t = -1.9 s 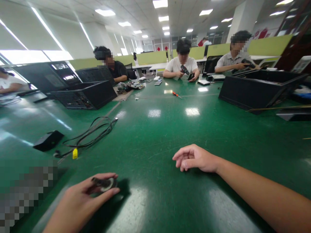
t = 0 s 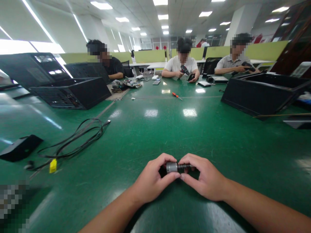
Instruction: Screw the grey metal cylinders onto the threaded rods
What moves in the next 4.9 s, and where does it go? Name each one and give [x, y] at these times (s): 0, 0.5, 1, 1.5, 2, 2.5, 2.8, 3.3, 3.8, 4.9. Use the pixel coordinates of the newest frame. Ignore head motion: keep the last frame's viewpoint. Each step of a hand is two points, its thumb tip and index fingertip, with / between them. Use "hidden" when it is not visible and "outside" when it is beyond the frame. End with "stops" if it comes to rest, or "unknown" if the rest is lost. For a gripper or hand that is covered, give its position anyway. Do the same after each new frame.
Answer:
right hand: [183, 177]/[179, 171] [182, 176]/[179, 171] [182, 174]/[180, 174] [183, 174]/[181, 175] [183, 175]/[181, 174] [184, 174]/[182, 173] [184, 174]/[182, 174] [184, 173]/[183, 172] [184, 171]/[183, 171] [185, 170]/[183, 171]

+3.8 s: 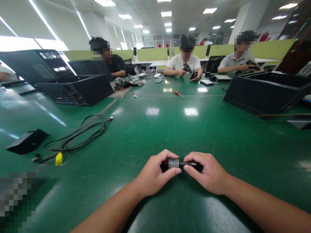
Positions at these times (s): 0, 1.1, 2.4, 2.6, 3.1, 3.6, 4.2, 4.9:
grey metal cylinder with black shaft: [174, 163] [173, 162] [171, 160] [171, 160] [170, 160] stops
small metal coil spring: [187, 164] [188, 162] [187, 160] [188, 160] [188, 159] [190, 159] stops
left hand: [179, 170]/[178, 161] [179, 169]/[177, 160] [178, 166]/[175, 158] [178, 166]/[175, 158] [177, 165]/[174, 157] [177, 165]/[174, 156] [177, 165]/[174, 156] [176, 163]/[173, 155]
right hand: [186, 167]/[185, 167] [186, 166]/[185, 167] [186, 165]/[185, 165] [187, 165]/[184, 165] [187, 164]/[185, 164] [188, 162]/[187, 164] stops

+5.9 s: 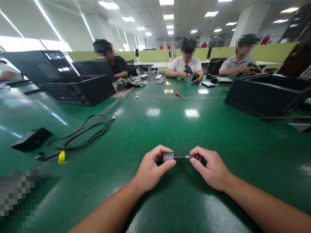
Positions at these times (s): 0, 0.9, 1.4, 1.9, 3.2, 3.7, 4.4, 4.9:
grey metal cylinder with black shaft: [169, 157] [147, 145] [118, 169] [58, 219] [58, 219] [58, 219] [166, 172] [179, 159]
small metal coil spring: [194, 157] [197, 145] [194, 147] [185, 163] hidden hidden hidden [186, 158]
left hand: [176, 162]/[173, 155] [149, 147]/[139, 131] unknown
right hand: [191, 159]/[190, 161] [198, 143]/[195, 149] [194, 145]/[192, 151] [187, 161]/[184, 166] [193, 146]/[182, 155] [193, 148]/[182, 157] [210, 134]/[189, 139] [190, 169]/[183, 151]

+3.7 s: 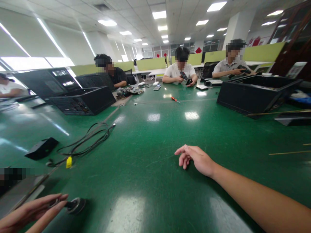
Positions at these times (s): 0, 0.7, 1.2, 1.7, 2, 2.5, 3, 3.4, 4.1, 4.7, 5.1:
grey metal cylinder with black shaft: [74, 205] [156, 164] [168, 154] stops
right hand: [184, 145]/[175, 155] [198, 133]/[181, 139] [182, 165]/[175, 149] [180, 163]/[175, 154] [179, 162]/[174, 157] [179, 161]/[174, 158] [178, 161]/[174, 159] stops

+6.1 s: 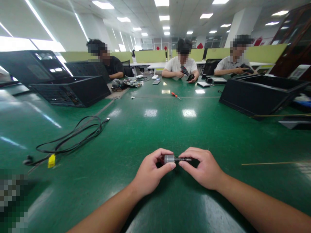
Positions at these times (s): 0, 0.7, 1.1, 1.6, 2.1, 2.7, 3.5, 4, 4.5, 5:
grey metal cylinder with black shaft: [170, 159] [169, 159] [169, 158] [169, 158] [168, 158] [167, 158] [166, 158] [166, 157] stops
left hand: [175, 165]/[174, 157] [175, 164]/[173, 157] [175, 165]/[173, 156] [175, 165]/[173, 157] [174, 165]/[172, 157] [173, 164]/[171, 156] [172, 163]/[169, 155] [172, 163]/[169, 155] [170, 160]/[168, 154] [170, 158]/[167, 153]

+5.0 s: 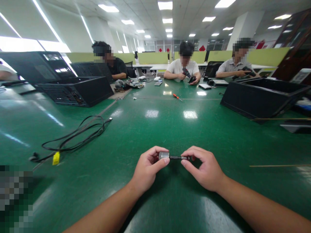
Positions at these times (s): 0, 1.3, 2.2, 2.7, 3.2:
grey metal cylinder with black shaft: [165, 156] [164, 155] [150, 142] [116, 168] [31, 232]
small metal coil spring: [186, 158] [189, 157] [192, 147] [185, 153] [180, 171]
left hand: [171, 158]/[168, 154] [170, 157]/[168, 152] [155, 147]/[144, 143] unknown
right hand: [184, 161]/[182, 160] [186, 159]/[185, 159] [193, 145]/[192, 150] [185, 153]/[184, 155] [182, 175]/[177, 171]

